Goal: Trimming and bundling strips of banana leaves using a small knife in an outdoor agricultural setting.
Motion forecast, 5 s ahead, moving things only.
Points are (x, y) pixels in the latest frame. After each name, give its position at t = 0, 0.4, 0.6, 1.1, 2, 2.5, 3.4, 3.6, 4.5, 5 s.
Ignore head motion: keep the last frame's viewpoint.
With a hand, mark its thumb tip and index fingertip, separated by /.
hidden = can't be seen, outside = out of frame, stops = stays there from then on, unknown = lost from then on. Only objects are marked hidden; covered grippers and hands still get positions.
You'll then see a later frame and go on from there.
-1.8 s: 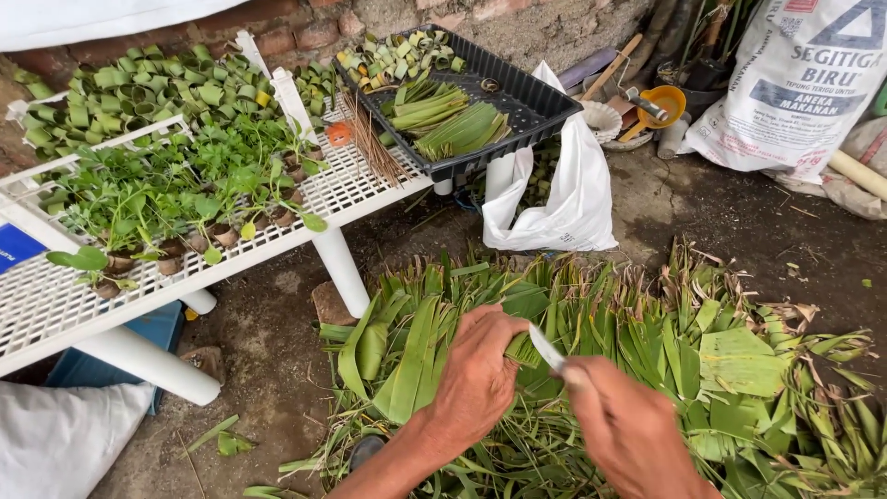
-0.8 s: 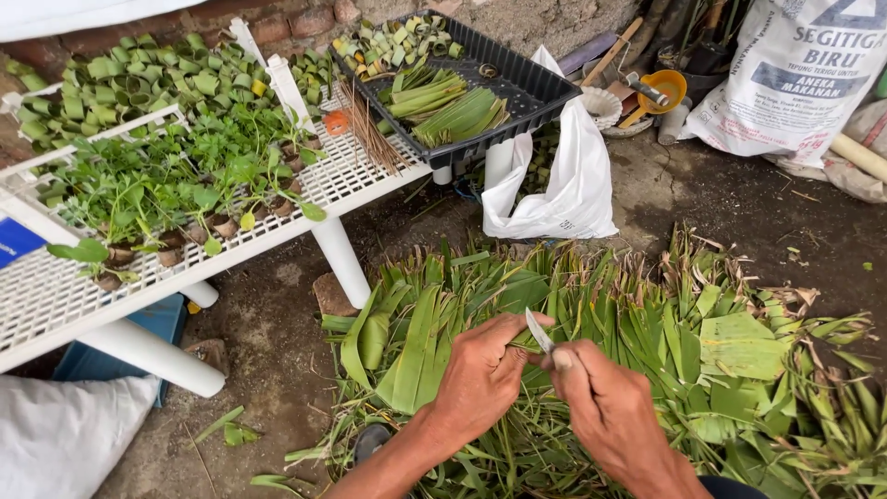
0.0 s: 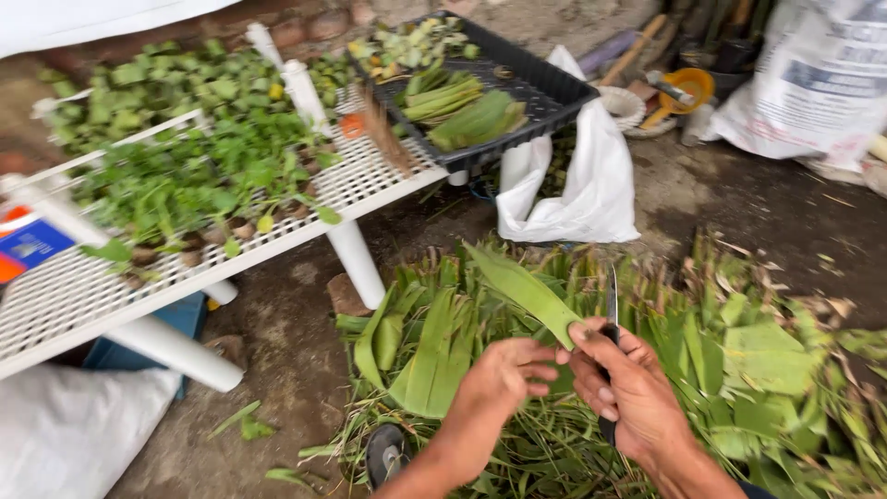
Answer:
small knife with black handle: (611, 333) (488, 346) (495, 344) (607, 315) (645, 303) (655, 327) (612, 357) (618, 329) (609, 339) (602, 331)
bundle of green banana leaf strips: (527, 294) (385, 302) (391, 287) (506, 235) (569, 266) (566, 269) (519, 271) (522, 270) (525, 277) (510, 276)
left hand: (511, 369)/(540, 348) (376, 284)/(403, 268) (383, 265)/(415, 257) (544, 268)/(551, 226) (588, 258)/(582, 240) (574, 257)/(569, 236) (538, 284)/(539, 257) (524, 269)/(522, 243) (527, 274)/(533, 249) (534, 293)/(547, 281)
right hand: (576, 336)/(575, 339) (451, 357)/(456, 375) (460, 354)/(463, 370) (571, 315)/(569, 327) (651, 336)/(616, 341) (645, 342)/(615, 348) (620, 320)/(575, 326) (614, 339)/(585, 347) (614, 342)/(575, 352) (577, 326)/(561, 335)

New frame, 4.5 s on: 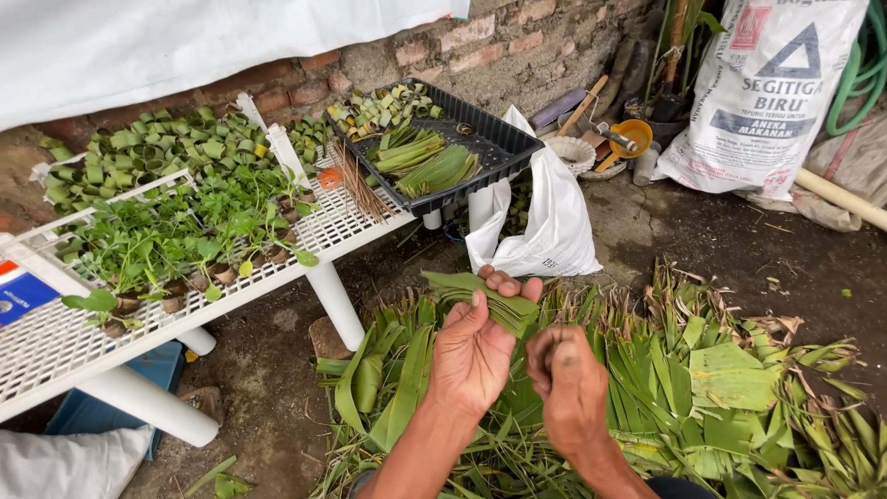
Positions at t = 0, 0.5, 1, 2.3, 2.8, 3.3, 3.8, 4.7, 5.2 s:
small knife with black handle: (561, 349) (558, 345) (557, 357) (553, 351) (526, 381) (569, 379) (588, 373) (569, 422) (560, 413)
bundle of green banana leaf strips: (484, 298) (473, 300) (481, 307) (465, 301) (451, 315) (482, 330) (550, 364) (498, 381) (521, 381)
left hand: (485, 295)/(490, 274) (493, 312)/(505, 302) (482, 302)/(488, 286) (488, 316)/(498, 290) (455, 298)/(461, 298) (508, 340)/(509, 346) (544, 403)/(551, 414) (502, 383)/(513, 400) (518, 389)/(531, 395)
right hand: (564, 350)/(535, 365) (535, 342)/(524, 351) (575, 345)/(531, 357) (528, 347)/(525, 360) (501, 379)/(494, 390) (533, 378)/(526, 376) (530, 385)/(561, 364) (562, 402)/(530, 384) (558, 398)/(531, 383)

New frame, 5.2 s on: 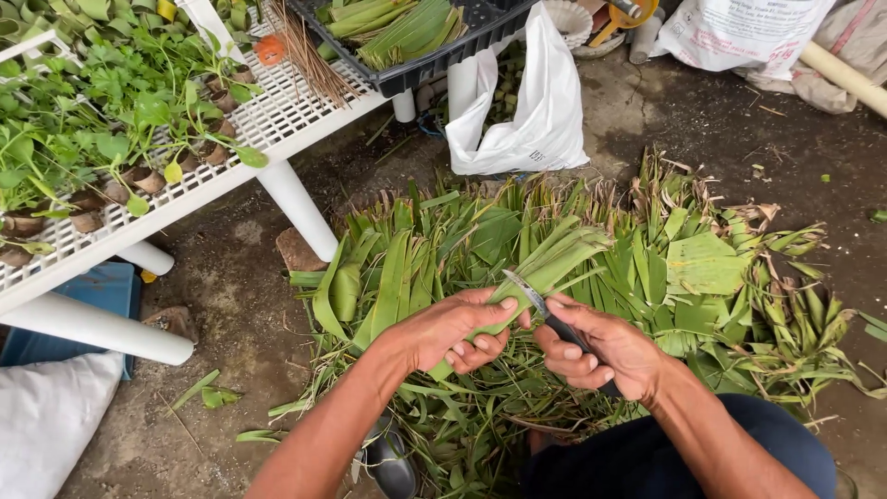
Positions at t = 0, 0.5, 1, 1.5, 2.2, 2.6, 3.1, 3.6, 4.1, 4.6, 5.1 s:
small knife with black handle: (554, 324) (595, 263) (619, 265) (601, 259) (595, 260) (595, 258) (588, 251) (588, 251) (583, 252) (585, 251) (587, 259)
bundle of green banana leaf strips: (516, 295) (557, 250) (583, 247) (570, 246) (567, 246) (567, 245) (564, 244) (564, 244) (560, 246) stops
left hand: (514, 306)/(525, 308) (555, 253)/(557, 255) (571, 242)/(590, 263) (548, 232)/(588, 271) (544, 235)/(577, 275) (545, 232)/(580, 271) (522, 215)/(577, 270) (522, 215)/(574, 272) (517, 218)/(569, 274) (529, 222)/(572, 278) (557, 264)/(570, 279)
right hand: (554, 311)/(523, 294) (598, 248)/(583, 252) (619, 248)/(614, 249) (604, 252)/(580, 253) (596, 255)/(571, 246) (599, 253)/(574, 239) (592, 249)/(572, 232) (591, 249)/(569, 234) (588, 251)/(565, 240) (590, 251)/(565, 240) (589, 260)/(565, 238)

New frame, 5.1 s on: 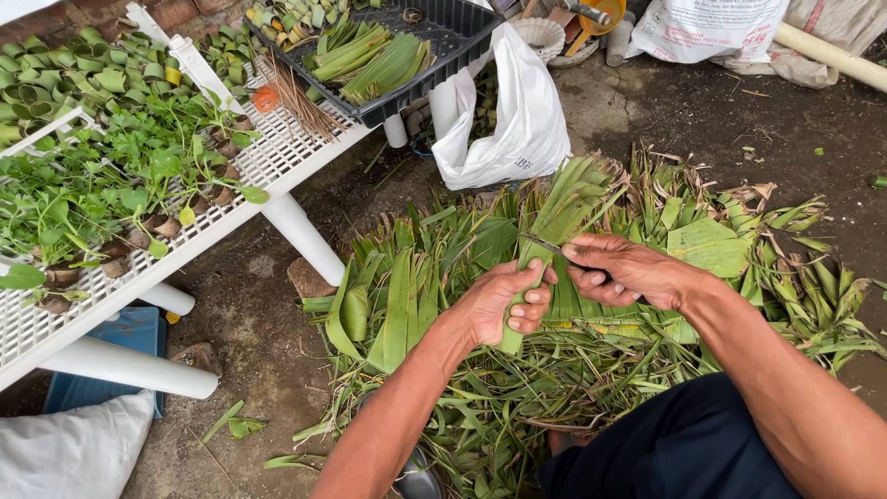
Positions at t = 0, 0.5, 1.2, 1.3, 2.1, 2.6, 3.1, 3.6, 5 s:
small knife with black handle: (571, 256) (569, 257) (561, 250) (561, 250) (546, 254) (534, 257) (534, 262) (546, 269) (550, 318)
bundle of green banana leaf strips: (539, 252) (537, 252) (531, 251) (531, 251) (514, 275) (513, 292) (511, 294) (509, 293) (514, 362)
left hand: (541, 264)/(556, 277) (539, 260)/(554, 276) (504, 230)/(550, 274) (509, 237)/(549, 274) (474, 222)/(537, 273) (519, 248)/(511, 265) (524, 273)/(500, 271) (529, 285)/(504, 278) (559, 375)/(525, 353)
right hand: (572, 256)/(549, 239) (571, 257)/(548, 243) (566, 254)/(547, 233) (566, 254)/(545, 234) (562, 275)/(550, 262) (546, 266)/(510, 235) (540, 265)/(504, 232) (546, 280)/(540, 267) (570, 320)/(557, 321)

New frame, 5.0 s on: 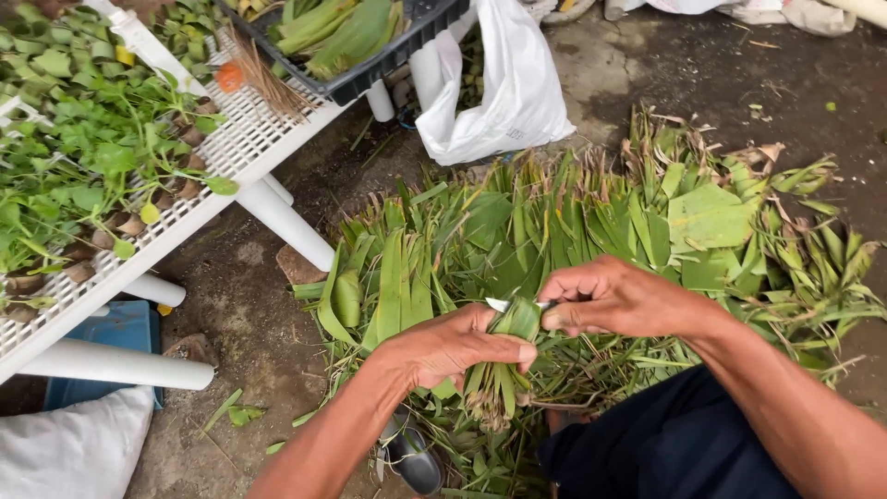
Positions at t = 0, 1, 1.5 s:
small knife with black handle: (542, 306) (695, 201) (713, 193)
bundle of green banana leaf strips: (503, 355) (561, 285) (489, 278)
left hand: (549, 371)/(517, 343) (600, 276)/(569, 284) (505, 252)/(516, 263)
right hand: (562, 307)/(549, 309) (671, 198)/(656, 219) (697, 193)/(676, 202)

